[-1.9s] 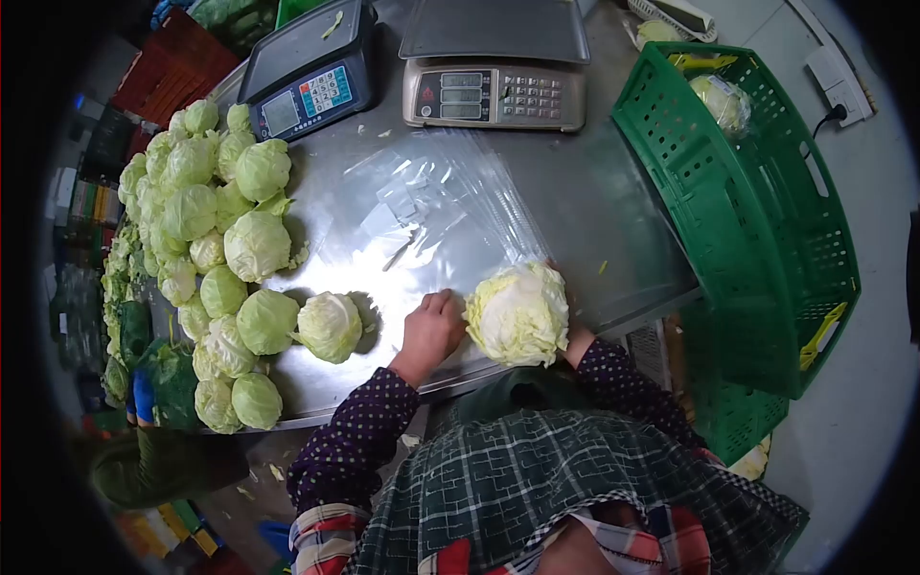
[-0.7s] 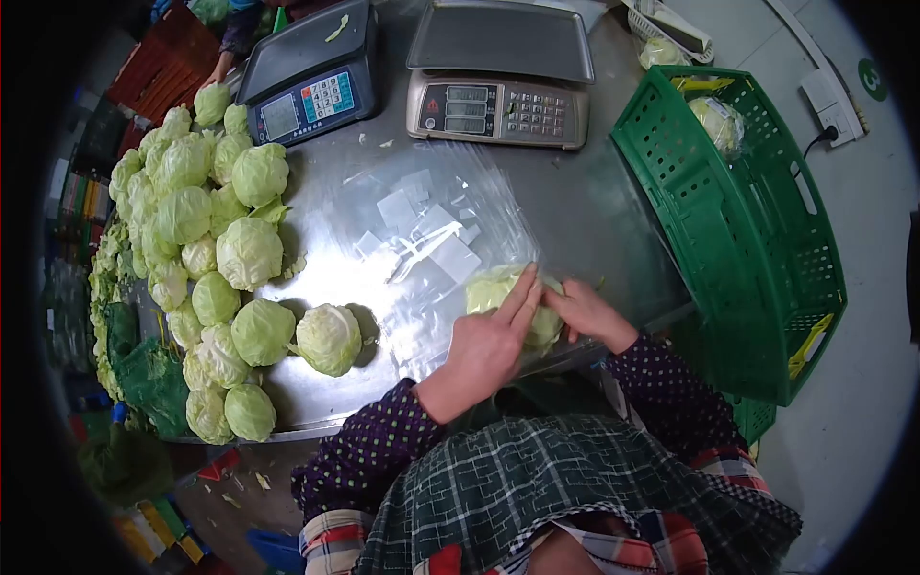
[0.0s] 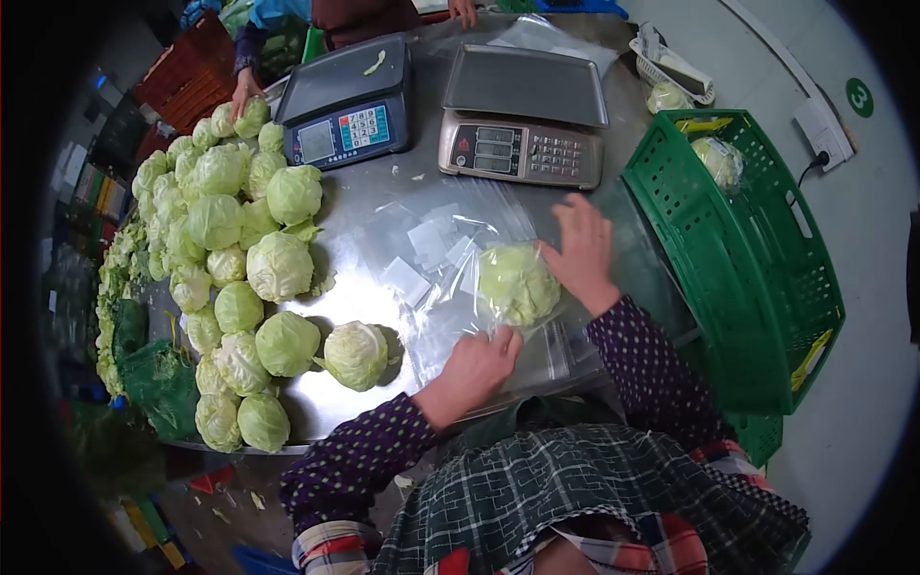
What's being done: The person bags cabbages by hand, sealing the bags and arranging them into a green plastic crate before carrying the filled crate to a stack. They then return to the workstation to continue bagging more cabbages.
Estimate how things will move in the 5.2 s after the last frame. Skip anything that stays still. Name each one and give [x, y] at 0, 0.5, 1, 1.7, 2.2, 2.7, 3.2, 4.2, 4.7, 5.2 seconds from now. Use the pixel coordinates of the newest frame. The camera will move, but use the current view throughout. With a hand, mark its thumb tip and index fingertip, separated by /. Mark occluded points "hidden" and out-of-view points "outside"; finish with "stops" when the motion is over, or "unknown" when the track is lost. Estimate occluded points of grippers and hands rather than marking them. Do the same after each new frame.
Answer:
pale green cabbage: [517, 283] [479, 347] [514, 376] [501, 372] [501, 372] [501, 372] [495, 373] [778, 174] [732, 212] [732, 212]
clear plastic bag: [506, 287] [501, 341] [531, 420] [536, 417] [521, 440] [496, 381] [493, 372] [780, 176] [731, 212] [731, 212]
left hand: [508, 358]/[506, 338] [448, 345]/[440, 338] [499, 476]/[507, 473] [508, 477]/[500, 481] [476, 484]/[427, 446] [420, 390]/[440, 387] [413, 352]/[427, 369] [733, 183]/[726, 141] [659, 93]/[639, 91] [648, 94]/[645, 105]
right hand: [545, 233]/[561, 233] [578, 247]/[590, 251] [620, 386]/[621, 370] [522, 498]/[530, 474] [684, 436]/[681, 417] [587, 355]/[581, 356] [537, 307]/[541, 301] [810, 178]/[780, 164] [751, 147]/[751, 158] [665, 78]/[667, 88]

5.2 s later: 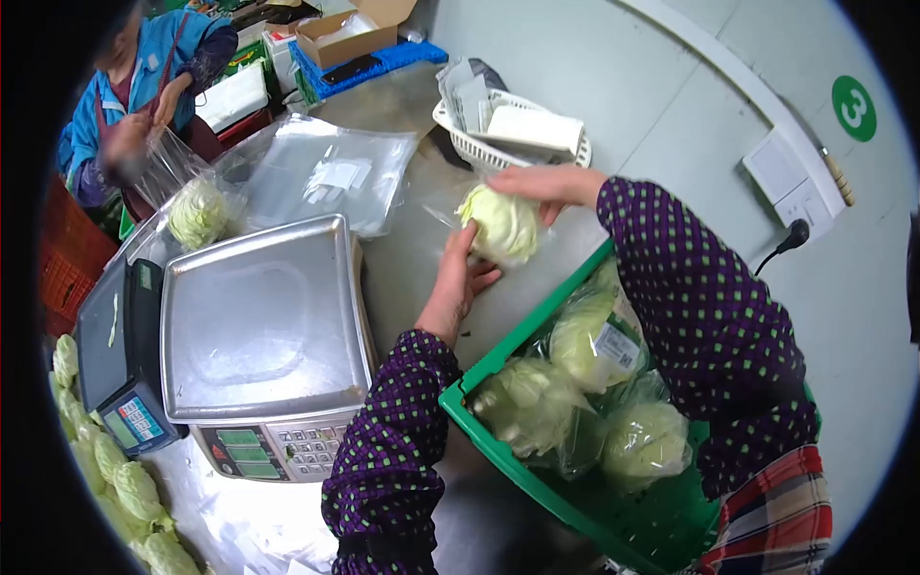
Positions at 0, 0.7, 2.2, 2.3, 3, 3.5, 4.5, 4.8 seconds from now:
bagged cabbage with label: [499, 223] [714, 330] hidden hidden hidden hidden hidden hidden
left hand: [465, 225]/[470, 231] [704, 506]/[740, 436] unknown
right hand: [488, 187]/[503, 189] [760, 323]/[723, 308] outside outside outside outside outside outside

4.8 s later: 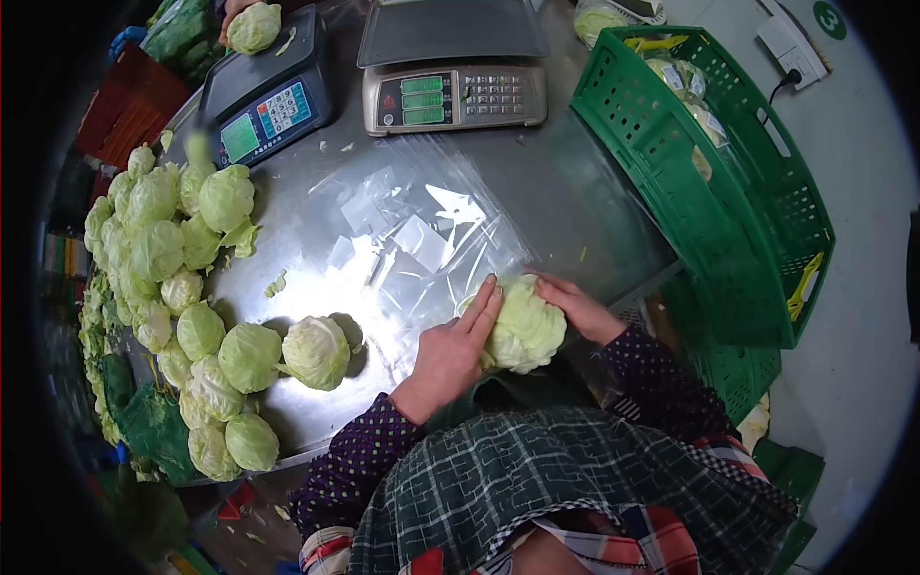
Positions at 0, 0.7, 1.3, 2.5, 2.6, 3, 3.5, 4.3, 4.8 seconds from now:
pale green cabbage: [520, 323] [492, 326] [456, 315] [486, 404] [485, 388] [483, 412] [466, 468] [438, 290] [438, 290]
clear plastic bag: [443, 266] [476, 284] [446, 297] [463, 363] [475, 361] [486, 403] [493, 442] [452, 259] [424, 251]
left hand: [476, 351]/[497, 293] [472, 373]/[516, 317] [436, 389]/[455, 368] [358, 441]/[338, 452] [404, 429]/[381, 443] [446, 444]/[434, 451] [447, 435]/[419, 439] [413, 209]/[377, 194] [367, 216]/[372, 208]
right hand: [539, 288]/[524, 277] [525, 329]/[527, 321] [484, 272]/[506, 255] [533, 256]/[533, 228] [544, 268]/[550, 243] [499, 432]/[483, 400] [617, 528]/[618, 493] [524, 187]/[526, 171] [459, 201]/[452, 190]

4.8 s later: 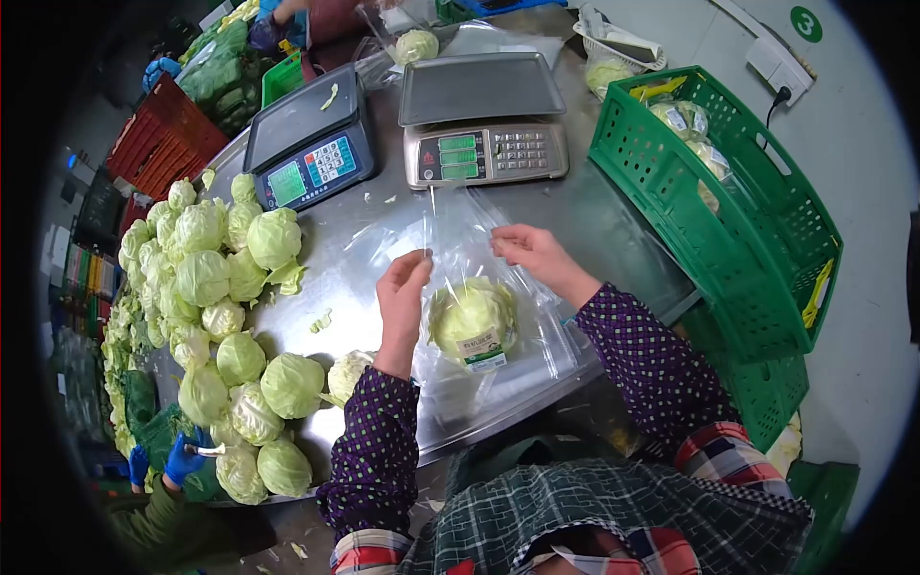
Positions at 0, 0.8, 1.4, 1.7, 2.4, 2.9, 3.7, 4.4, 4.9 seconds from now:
pale green cabbage: [473, 318] [473, 318] [487, 381] [485, 384] [751, 134] [725, 139] stops
clear plastic bag: [469, 287] [488, 381] [489, 385] [480, 384] [750, 134] [725, 138] stops
bagged cabbage with label: [608, 75] [608, 75] [608, 75] [608, 75] [608, 75] [608, 75] [623, 25] [745, 216] [739, 237]
bagged cabbage with label: hidden hidden hidden hidden [612, 41] [612, 41] [602, 51] [594, 57] [601, 76]
left hand: [418, 256]/[420, 250] [420, 410]/[422, 418] [443, 396]/[448, 410] [439, 392]/[446, 378] [708, 223]/[707, 196] [590, 83]/[583, 87] [607, 25]/[597, 21] [604, 63]/[585, 47] [593, 67]/[590, 71]
right hand: [498, 244]/[491, 235] [565, 377]/[560, 363] [529, 345]/[538, 354] [516, 349]/[509, 321] [806, 145]/[772, 124] [740, 117]/[746, 127] [664, 14]/[643, 20] [766, 213]/[749, 215] [759, 192]/[757, 194]

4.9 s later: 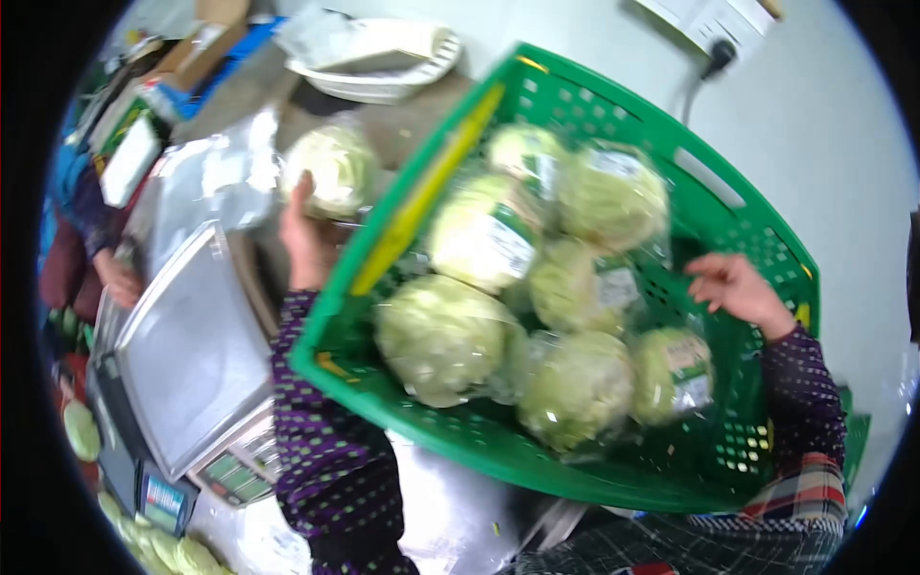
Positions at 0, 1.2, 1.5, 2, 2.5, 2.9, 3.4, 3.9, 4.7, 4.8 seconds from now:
bagged cabbage with label: [331, 172] [677, 284] [640, 253] hidden hidden hidden hidden hidden hidden hidden
left hand: [301, 178]/[310, 172] [520, 571]/[481, 563] outside outside unknown
right hand: [697, 285]/[688, 274] [726, 254]/[687, 259] [672, 277]/[646, 277] outside unknown

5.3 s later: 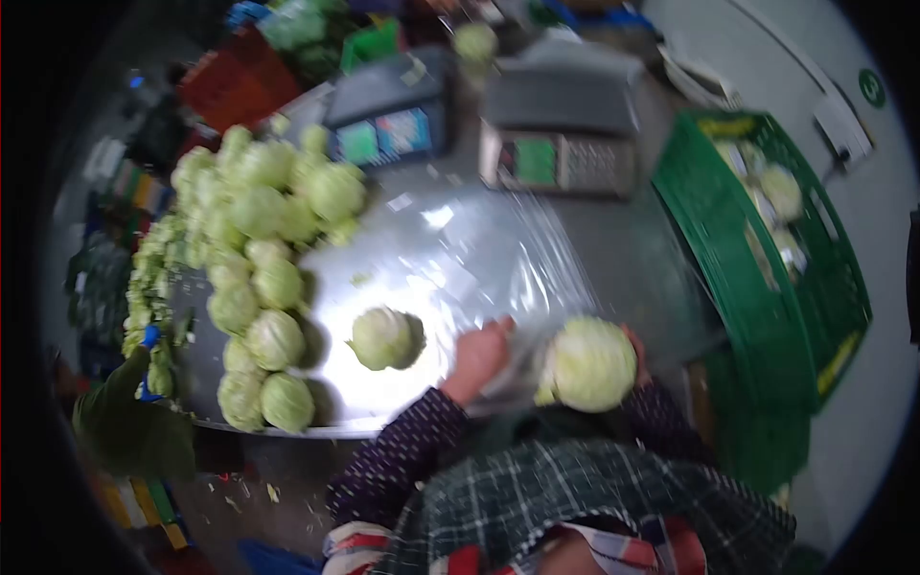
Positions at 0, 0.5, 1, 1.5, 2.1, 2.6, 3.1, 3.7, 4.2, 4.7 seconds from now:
pale green cabbage: [589, 364] [573, 349] [563, 353] [532, 316] [471, 349] [502, 357] [536, 412] [536, 412] [536, 387] [532, 372]
clear plastic bag: [496, 295] [504, 299] [517, 322] [525, 313] [490, 333] [513, 354] [537, 422] [542, 438] [532, 382] [532, 365]
left hand: [500, 341]/[508, 329] [518, 347]/[531, 326] [521, 375]/[548, 319] [514, 385]/[542, 364] [403, 351]/[385, 349] [437, 391]/[425, 394] [500, 491]/[503, 489] [494, 511]/[487, 511] [506, 430]/[505, 410] [451, 345]/[465, 364]
right hand: [625, 329]/[592, 334] [611, 310]/[572, 314] [584, 358]/[580, 321] [577, 279]/[596, 275] [585, 266]/[581, 259] [592, 295]/[600, 285] [533, 497]/[534, 481] [745, 471]/[745, 463] [591, 399]/[590, 389] [587, 306]/[588, 310]

